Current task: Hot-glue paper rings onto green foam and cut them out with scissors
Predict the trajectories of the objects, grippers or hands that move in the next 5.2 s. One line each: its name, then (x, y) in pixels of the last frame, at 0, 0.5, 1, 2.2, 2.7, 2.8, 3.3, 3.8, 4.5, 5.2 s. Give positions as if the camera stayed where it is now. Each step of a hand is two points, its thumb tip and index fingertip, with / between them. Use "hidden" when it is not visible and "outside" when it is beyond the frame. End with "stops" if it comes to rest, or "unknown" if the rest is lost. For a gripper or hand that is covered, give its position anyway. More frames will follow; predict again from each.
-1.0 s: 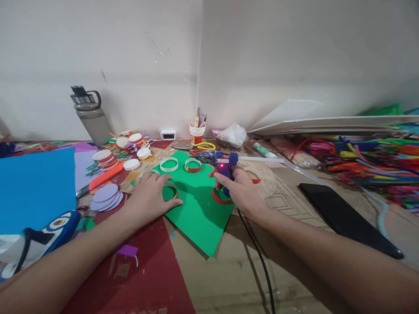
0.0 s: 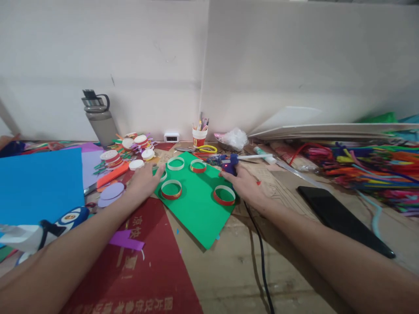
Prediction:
green foam sheet with paper rings: (195, 194) (198, 204) (197, 204) (195, 201) (193, 202) stops
blue hot glue gun: (227, 164) (244, 181) (223, 141) (224, 162) (233, 171) (230, 173) (223, 149) (209, 165) (207, 169) (203, 174)
left hand: (164, 165)/(160, 167) (168, 156)/(171, 159) (175, 174)/(176, 174) (161, 154)/(163, 164) (170, 149)/(171, 159) (168, 148)/(171, 158) (170, 172)/(172, 168) (165, 188)/(172, 176) (168, 191)/(175, 178) (168, 194)/(175, 179)
right hand: (221, 172)/(224, 168) (235, 190)/(236, 189) (214, 155)/(215, 156) (216, 167)/(216, 173) (225, 175)/(225, 180) (223, 178)/(223, 184) (212, 157)/(214, 162) (202, 172)/(202, 176) (200, 178)/(199, 177) (197, 181)/(198, 178)

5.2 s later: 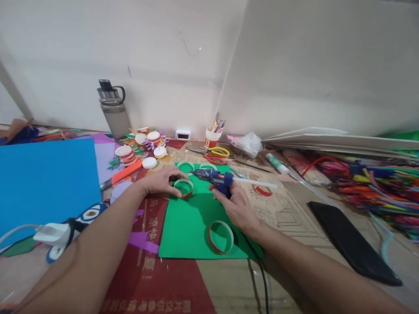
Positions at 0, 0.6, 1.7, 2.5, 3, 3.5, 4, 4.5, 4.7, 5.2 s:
blue hot glue gun: (219, 181) (206, 182) (196, 183) (195, 184) (200, 184) (194, 185) (198, 182) (192, 179) (192, 176) (197, 180)
right hand: (213, 188)/(213, 184) (204, 191)/(205, 190) (199, 190)/(200, 188) (199, 191)/(198, 187) (204, 191)/(203, 188) (199, 191)/(198, 187) (206, 193)/(202, 194) (203, 187)/(201, 184) (202, 185)/(199, 181) (204, 189)/(202, 185)

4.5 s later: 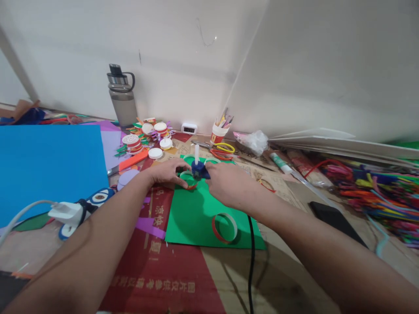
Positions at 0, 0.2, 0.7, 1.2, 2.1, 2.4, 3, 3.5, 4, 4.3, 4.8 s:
blue hot glue gun: (199, 170) (199, 167) (204, 172) (201, 175) (201, 174) (201, 173) (201, 174) (203, 173) (201, 175) (205, 174) (206, 174)
right hand: (210, 178)/(207, 176) (209, 176)/(206, 173) (211, 180)/(209, 177) (205, 182)/(204, 178) (203, 182)/(201, 177) (202, 181)/(202, 176) (202, 182)/(200, 176) (205, 181)/(204, 177) (204, 182)/(204, 178) (208, 182)/(208, 178) (209, 182)/(208, 177)

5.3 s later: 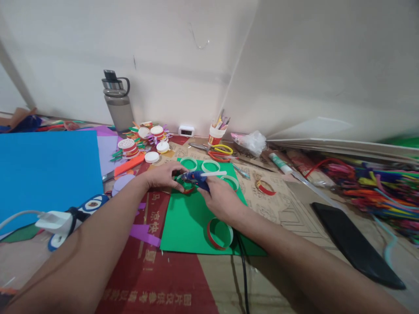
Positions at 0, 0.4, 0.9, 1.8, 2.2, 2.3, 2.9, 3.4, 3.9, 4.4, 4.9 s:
blue hot glue gun: (196, 179) (197, 179) (200, 177) (225, 167) (209, 175) (207, 176) (204, 178) (199, 178) (226, 174) (242, 173) (242, 175)
left hand: (183, 191)/(189, 176) (183, 191)/(189, 176) (184, 192)/(188, 177) (184, 191)/(184, 170) (184, 191)/(186, 175) (185, 191)/(186, 174) (185, 191)/(186, 175) (184, 191)/(187, 174) (186, 178)/(186, 169) (178, 174)/(177, 178) (184, 171)/(179, 175)
right hand: (199, 187)/(199, 182) (198, 188)/(197, 182) (203, 185)/(202, 181) (221, 178)/(220, 174) (211, 185)/(209, 180) (209, 185)/(207, 180) (207, 186)/(206, 181) (200, 186)/(198, 180) (222, 185)/(220, 179) (233, 180)/(232, 178) (234, 180)/(232, 178)

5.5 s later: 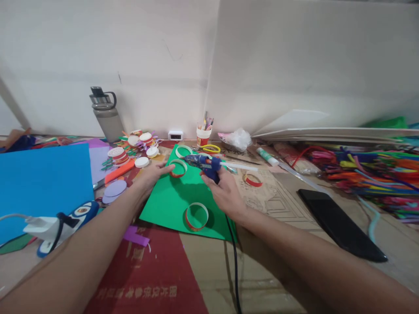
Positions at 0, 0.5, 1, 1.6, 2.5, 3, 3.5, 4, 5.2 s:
green foam sheet with paper rings: (193, 192) (194, 188) (195, 188) (196, 189) (194, 197) (195, 198) (195, 198) (194, 202) (197, 190)
blue hot glue gun: (208, 165) (200, 166) (198, 167) (196, 169) (203, 169) (199, 170) (203, 171) (209, 170) (216, 175)
left hand: (176, 166)/(177, 164) (175, 168)/(180, 163) (175, 170)/(181, 163) (176, 170)/(182, 162) (176, 172)/(179, 158) (177, 174)/(180, 160) (177, 174)/(182, 161) (177, 167)/(179, 165) (181, 166)/(183, 165)
right hand: (203, 173)/(201, 167) (197, 174)/(196, 167) (195, 175)/(194, 169) (195, 178)/(194, 172) (202, 177)/(203, 173) (201, 179)/(202, 174) (204, 180)/(204, 174) (205, 179)/(204, 169) (209, 184)/(207, 175)

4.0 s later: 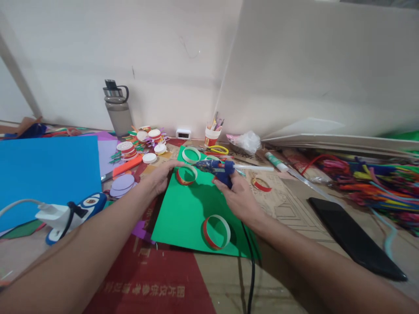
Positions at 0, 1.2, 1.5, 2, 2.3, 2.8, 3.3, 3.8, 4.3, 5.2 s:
green foam sheet with paper rings: (203, 201) (206, 189) (206, 169) (207, 176) (208, 175) (212, 174) (213, 176) (213, 178) (220, 173) (221, 176)
blue hot glue gun: (221, 169) (228, 175) (232, 174) (230, 174) (225, 175) (229, 170) (226, 171) (225, 173) stops
left hand: (187, 165)/(189, 163) (192, 163)/(193, 162) (188, 154)/(186, 149) (188, 160)/(184, 159) (187, 157)/(186, 156) (192, 156)/(191, 155) (193, 158)/(193, 156) (193, 158)/(193, 156) (197, 161)/(197, 158) (198, 160)/(198, 159)
right hand: (216, 178)/(214, 168) (221, 183)/(219, 174) (224, 183)/(222, 176) (222, 182)/(219, 179) (219, 182)/(217, 179) (221, 177)/(218, 174) (220, 179)/(219, 175) (219, 180)/(217, 173) (219, 182)/(218, 174) (219, 182)/(218, 180)

